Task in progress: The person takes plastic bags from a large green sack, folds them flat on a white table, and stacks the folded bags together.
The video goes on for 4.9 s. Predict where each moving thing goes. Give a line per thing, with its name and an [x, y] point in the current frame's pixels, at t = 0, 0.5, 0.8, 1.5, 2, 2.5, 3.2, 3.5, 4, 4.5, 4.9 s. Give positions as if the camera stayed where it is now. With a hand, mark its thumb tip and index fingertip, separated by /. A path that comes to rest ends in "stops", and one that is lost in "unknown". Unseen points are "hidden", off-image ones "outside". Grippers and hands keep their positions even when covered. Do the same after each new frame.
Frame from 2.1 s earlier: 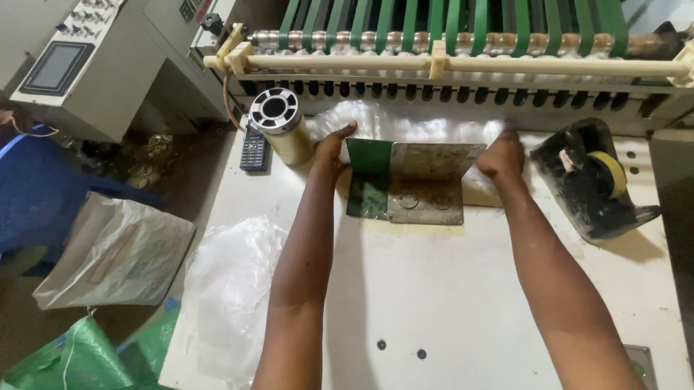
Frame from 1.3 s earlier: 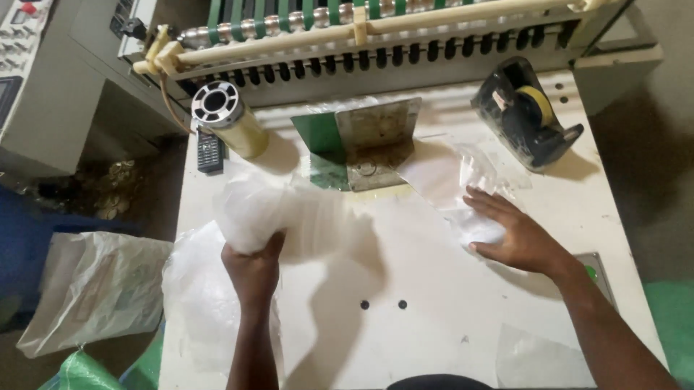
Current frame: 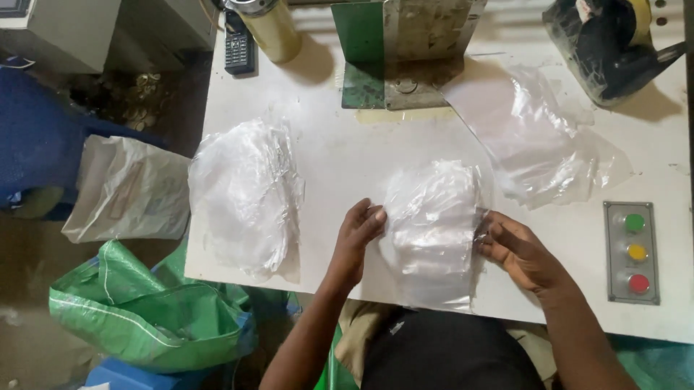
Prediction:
stack of clear plastic bags: [432, 233] [445, 243] [443, 171] [421, 207] [421, 208] [429, 236] [533, 205] [513, 235] [491, 232] [499, 227] [472, 206]
single clear plastic bag: hidden hidden hidden hidden hidden hidden [386, 212] [440, 201] [441, 187] [463, 219] [449, 171]
left hand: [385, 211]/[371, 202] [445, 265]/[400, 231] [426, 214]/[412, 203] [402, 215]/[389, 197] [395, 224]/[381, 216] [353, 226]/[345, 202] [366, 202]/[369, 201] [388, 188]/[429, 207] [423, 219]/[418, 221] [450, 229]/[428, 234] [427, 212]/[439, 203]
right hand: [490, 222]/[469, 215] [435, 249]/[440, 231] [442, 204]/[444, 194] [430, 271]/[438, 209] [426, 226]/[424, 210] [428, 247]/[426, 216] [533, 227]/[536, 206] [531, 249]/[521, 213] [489, 246]/[485, 222] [512, 235]/[495, 219] [467, 210]/[470, 193]

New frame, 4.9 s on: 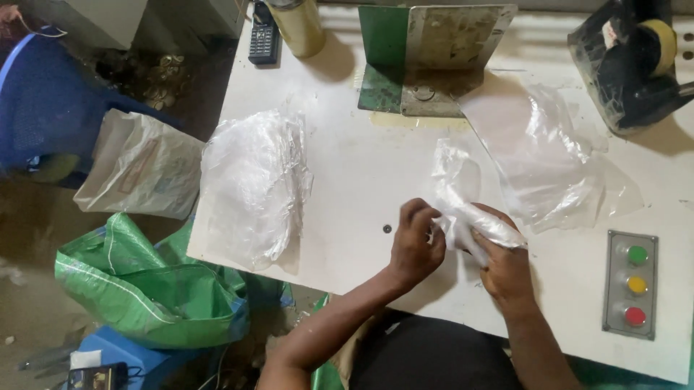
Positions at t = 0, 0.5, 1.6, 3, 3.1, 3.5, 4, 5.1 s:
stack of clear plastic bags: [475, 220] [457, 181] [357, 152] stops
stack of clear plastic bags: [540, 156] [540, 156] [537, 157] [467, 251] [478, 259] [491, 237] [461, 205] [466, 239]
single clear plastic bag: [455, 184] [457, 181] [357, 152] stops
left hand: [430, 222]/[443, 214] [470, 243]/[472, 242] [375, 151]/[358, 127] [466, 237]/[459, 226] [474, 252]/[466, 238] [477, 213]/[482, 201] [439, 212]/[434, 204] [342, 220]/[330, 201]
right hand: [469, 223]/[475, 207] [471, 202]/[469, 221] [516, 142]/[586, 109] [541, 226]/[520, 235] [520, 235]/[503, 245] [501, 231]/[497, 215] [460, 251]/[501, 193] [461, 245]/[468, 224]

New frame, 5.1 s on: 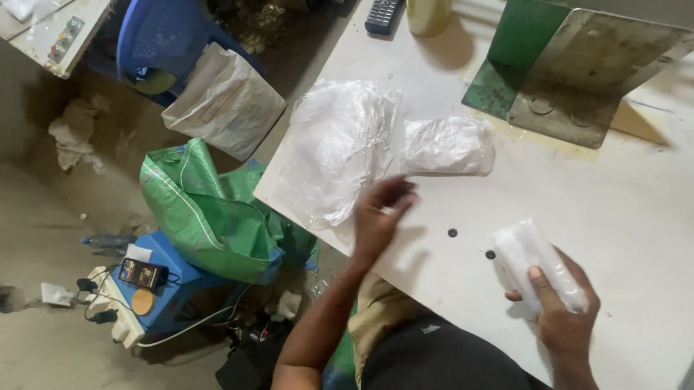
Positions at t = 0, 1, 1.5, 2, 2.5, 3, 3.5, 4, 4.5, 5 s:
stack of clear plastic bags: [536, 265] outside [567, 292] [577, 298] [597, 268] [612, 236] [497, 225] [521, 240] [546, 260] [548, 282]
single clear plastic bag: hidden [533, 258] [568, 250] [545, 287] [575, 238] [612, 236] [497, 225] [521, 240] [546, 260] [548, 282]
left hand: [414, 203]/[408, 181] [517, 232]/[524, 253] [517, 228]/[512, 231] [550, 263]/[537, 258] [549, 252]/[564, 250] [589, 290]/[597, 291] [533, 264]/[544, 256] [553, 250]/[572, 222] [524, 255]/[542, 221] [545, 250]/[545, 253]
right hand: [531, 270]/[545, 252] [690, 308]/outside [579, 328]/[569, 277] [576, 308]/[588, 280] [594, 273]/[608, 251] [611, 264]/[595, 254] [535, 243]/[519, 242] [613, 218]/[620, 191] [528, 216]/[534, 191] [555, 297]/[551, 284]

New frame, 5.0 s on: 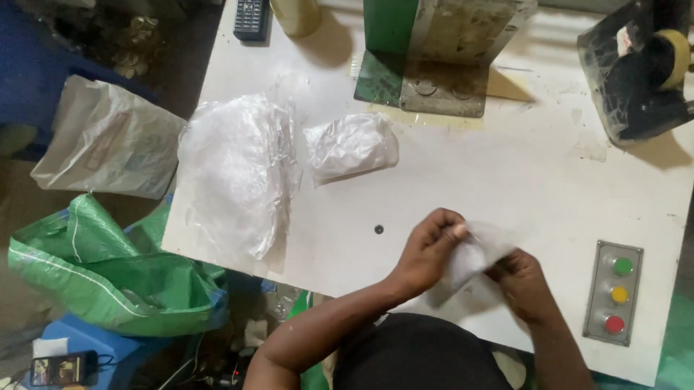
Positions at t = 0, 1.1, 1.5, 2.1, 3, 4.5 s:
stack of clear plastic bags: [351, 146] [351, 146] [351, 146] [351, 146] [351, 146] [460, 256]
stack of clear plastic bags: [473, 255] [430, 284] [433, 294] [417, 251] [446, 212] [538, 189]
single clear plastic bag: [351, 146] [351, 146] [351, 146] [351, 146] [351, 146] [460, 256]
single clear plastic bag: [473, 255] [430, 284] [433, 294] [417, 251] [446, 212] [538, 189]
left hand: [462, 230]/[462, 232] [431, 273]/[429, 252] [427, 271]/[424, 266] [410, 246]/[403, 247] [462, 236]/[462, 243] [431, 230]/[435, 227]
right hand: [483, 264]/[478, 251] [441, 265]/[447, 275] [436, 272]/[438, 265] [591, 182]/[580, 175] [508, 217]/[500, 227] [458, 278]/[465, 248]

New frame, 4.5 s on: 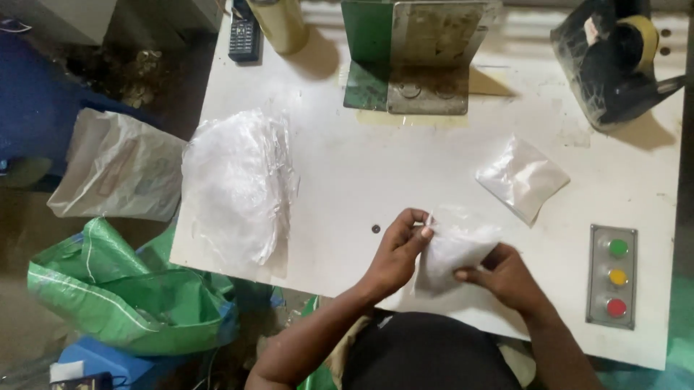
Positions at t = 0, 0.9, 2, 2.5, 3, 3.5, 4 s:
stack of clear plastic bags: [455, 249] [443, 281] [386, 212] [413, 212] [431, 239] [438, 243] [424, 199]
stack of clear plastic bags: [522, 179] [522, 179] [522, 179] [522, 179] [522, 179] [505, 213] [501, 240]
single clear plastic bag: [455, 249] [443, 281] [386, 212] [413, 212] [431, 239] [438, 243] [424, 199]
single clear plastic bag: [522, 179] [522, 179] [522, 179] [522, 179] [522, 179] [505, 213] [501, 240]
left hand: [424, 224]/[428, 221] [430, 261]/[425, 258] [383, 227]/[382, 217] [425, 230]/[434, 228] [425, 226]/[424, 225] [417, 237]/[450, 221] [422, 199]/[411, 186]
right hand: [456, 271]/[461, 242] [443, 261]/[449, 258] [686, 57]/[655, 83] [574, 172]/[574, 175] [444, 233]/[455, 245] [522, 201]/[503, 176] [508, 228]/[514, 205]

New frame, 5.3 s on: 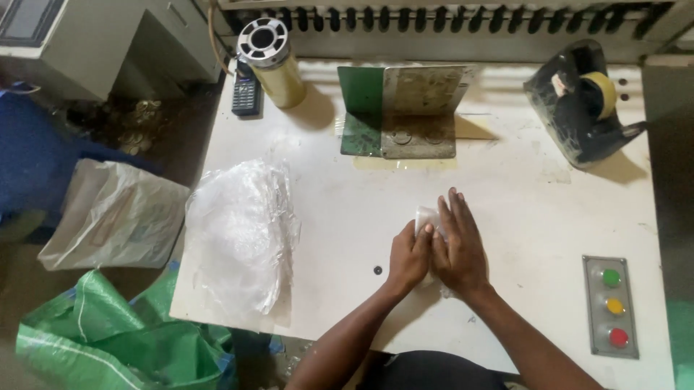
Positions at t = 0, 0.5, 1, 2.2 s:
stack of clear plastic bags: [432, 230] [537, 277] hidden hidden
stack of clear plastic bags: [439, 249] [543, 293] hidden hidden
single clear plastic bag: [432, 230] [537, 277] hidden hidden
single clear plastic bag: [439, 249] [543, 293] hidden hidden
left hand: [427, 224]/[430, 232] [436, 230]/[439, 235] [447, 239]/[441, 241] outside
right hand: [436, 232]/[440, 199] [540, 271]/[554, 253] outside [569, 221]/[589, 195]

